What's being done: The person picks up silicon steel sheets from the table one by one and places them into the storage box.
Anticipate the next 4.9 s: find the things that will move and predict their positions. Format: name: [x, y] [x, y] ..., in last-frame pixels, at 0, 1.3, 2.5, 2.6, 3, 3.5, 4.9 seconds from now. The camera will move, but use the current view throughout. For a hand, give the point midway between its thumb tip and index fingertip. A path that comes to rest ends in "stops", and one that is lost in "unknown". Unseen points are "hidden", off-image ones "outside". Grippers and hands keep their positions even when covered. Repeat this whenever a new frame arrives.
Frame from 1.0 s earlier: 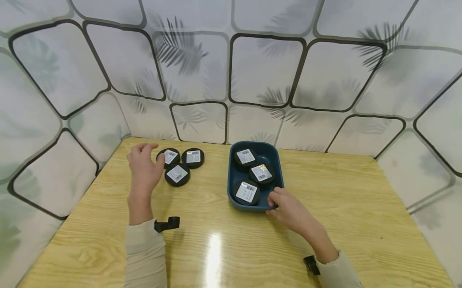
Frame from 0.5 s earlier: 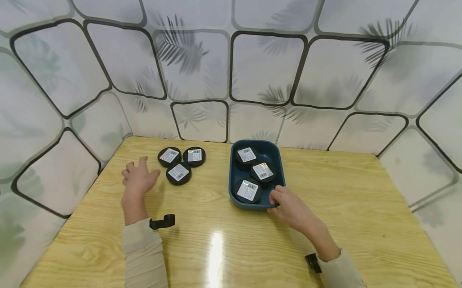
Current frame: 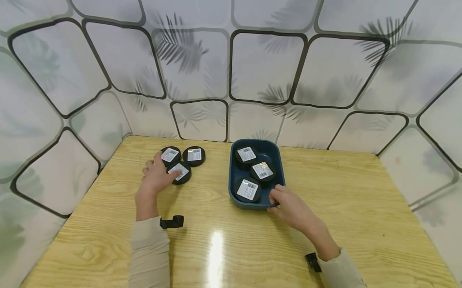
left hand: [170, 161] [181, 166] stops

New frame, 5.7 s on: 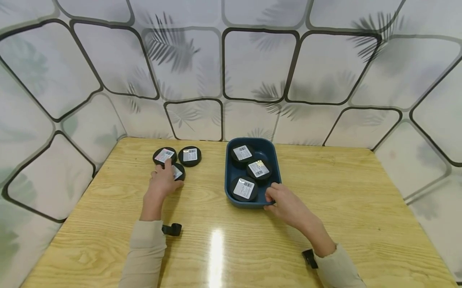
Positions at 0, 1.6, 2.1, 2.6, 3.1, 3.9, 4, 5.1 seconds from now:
black round disc with white label: [174, 172] [175, 173] [176, 173] [176, 172] [176, 171] [178, 170] [178, 170] [186, 168]
left hand: [176, 171] [178, 171] [178, 171] [178, 169] [178, 167] [180, 166] [180, 166] [189, 165]

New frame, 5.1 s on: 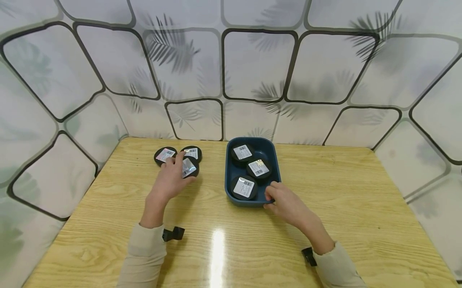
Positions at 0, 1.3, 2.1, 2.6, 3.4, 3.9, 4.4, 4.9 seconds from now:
black round disc with white label: [187, 167] [205, 169] [218, 172] [226, 176] [236, 179] [240, 182] [242, 183] [244, 183]
left hand: [189, 164] [209, 167] [222, 170] [230, 175] [240, 179] [243, 181] [245, 182] [247, 183]

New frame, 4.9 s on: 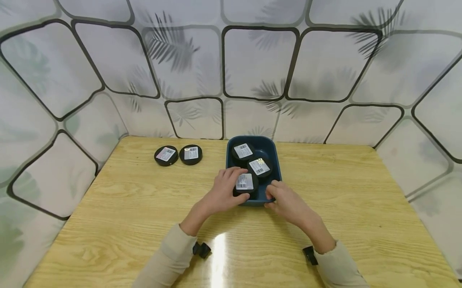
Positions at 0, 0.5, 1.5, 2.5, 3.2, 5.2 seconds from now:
left hand: [247, 182] [248, 183] [247, 182] [247, 183] [246, 183] [220, 161]

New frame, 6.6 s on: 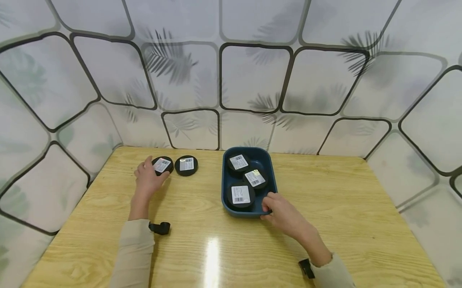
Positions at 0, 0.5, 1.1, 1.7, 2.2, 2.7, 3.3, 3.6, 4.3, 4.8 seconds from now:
black round disc with white label: [162, 166] [162, 165] [163, 165] [163, 167] [163, 167] [164, 169] [165, 171] [165, 172] [166, 177] [166, 179]
left hand: [159, 164] [159, 164] [162, 163] [161, 165] [162, 164] [162, 165] [164, 167] [165, 169] [166, 178] [166, 181]

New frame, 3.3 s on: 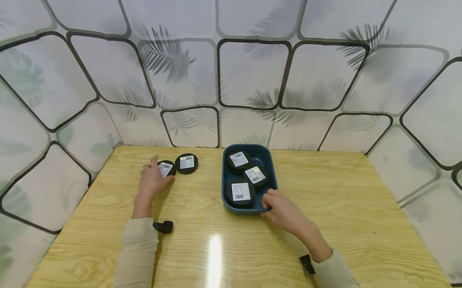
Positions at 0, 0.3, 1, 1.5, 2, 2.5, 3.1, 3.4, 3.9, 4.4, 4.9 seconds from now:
black round disc with white label: [165, 170] [165, 171] [166, 175] [167, 177] [169, 179] [173, 182] [176, 181] [179, 179] [184, 177] [187, 175] [191, 172]
left hand: [164, 166] [165, 167] [166, 176] [166, 180] [169, 183] [173, 183] [177, 183] [179, 180] [183, 178] [187, 176] [191, 172]

